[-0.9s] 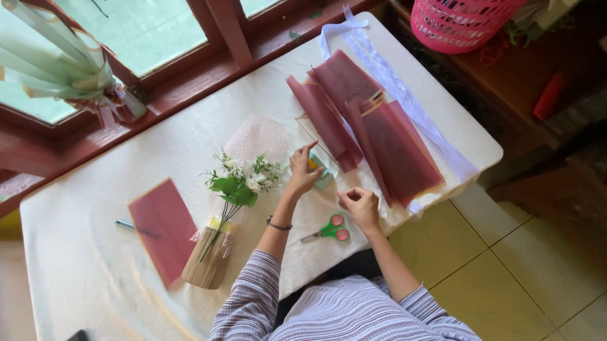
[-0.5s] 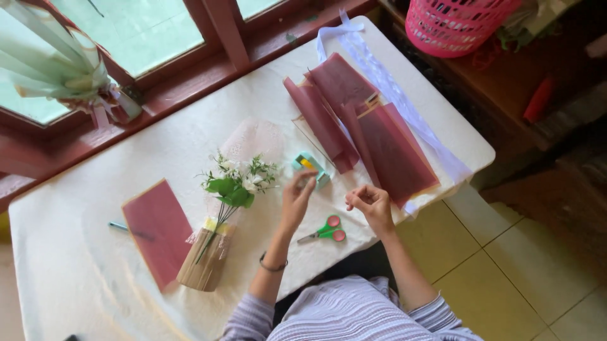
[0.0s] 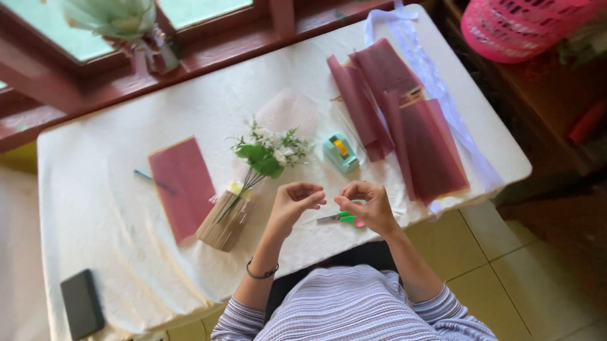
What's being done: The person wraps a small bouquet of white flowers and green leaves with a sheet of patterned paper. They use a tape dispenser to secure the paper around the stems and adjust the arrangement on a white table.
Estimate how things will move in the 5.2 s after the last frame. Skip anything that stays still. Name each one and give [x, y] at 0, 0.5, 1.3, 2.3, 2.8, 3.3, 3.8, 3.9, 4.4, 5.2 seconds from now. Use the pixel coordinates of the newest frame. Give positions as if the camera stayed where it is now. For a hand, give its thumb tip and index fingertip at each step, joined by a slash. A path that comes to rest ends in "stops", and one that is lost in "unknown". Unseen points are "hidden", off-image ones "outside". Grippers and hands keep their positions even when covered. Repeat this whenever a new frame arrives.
white flower bouquet with patterned paper and cardboard base: [260, 169] [260, 169] [260, 169] [260, 169] [260, 169] [256, 169] [257, 167] [257, 167] [260, 167] [239, 143]
strip of clear tape: [330, 200] [250, 196] [241, 189] [238, 186] [237, 187] [237, 188] [238, 190] [238, 189] [242, 191] hidden
left hand: [324, 196]/[322, 189] [238, 192]/[238, 189] [230, 179]/[230, 175] [225, 177]/[225, 173] [226, 177]/[227, 175] [227, 178]/[227, 177] [229, 180]/[227, 179] [227, 181]/[222, 178] [238, 185]/[233, 182] [235, 187]/[202, 177]
right hand: [336, 200]/[345, 205] [262, 203]/[263, 201] [254, 196]/[264, 188] [250, 198]/[266, 186] [246, 197]/[263, 186] [243, 197]/[260, 185] [245, 197]/[261, 185] [244, 198]/[261, 185] [246, 198]/[262, 185] [294, 155]/[292, 132]

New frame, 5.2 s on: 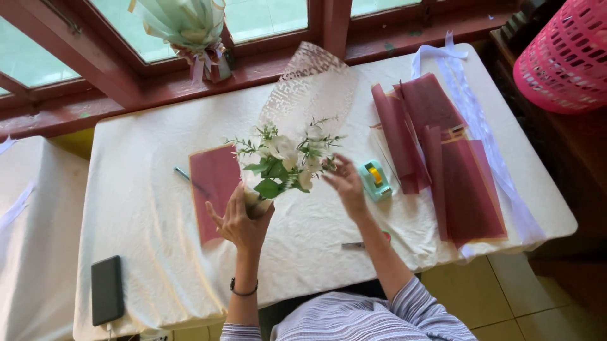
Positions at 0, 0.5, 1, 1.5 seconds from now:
white flower bouquet with patterned paper and cardboard base: [283, 159] [310, 162] [300, 198] [296, 204]
left hand: [273, 201]/[245, 187] [301, 207]/[273, 186] [288, 238]/[266, 211] [293, 239]/[265, 218]
right hand: [332, 178]/[334, 156] [384, 130]/[391, 108] [364, 146]/[370, 136] [363, 181]/[371, 163]

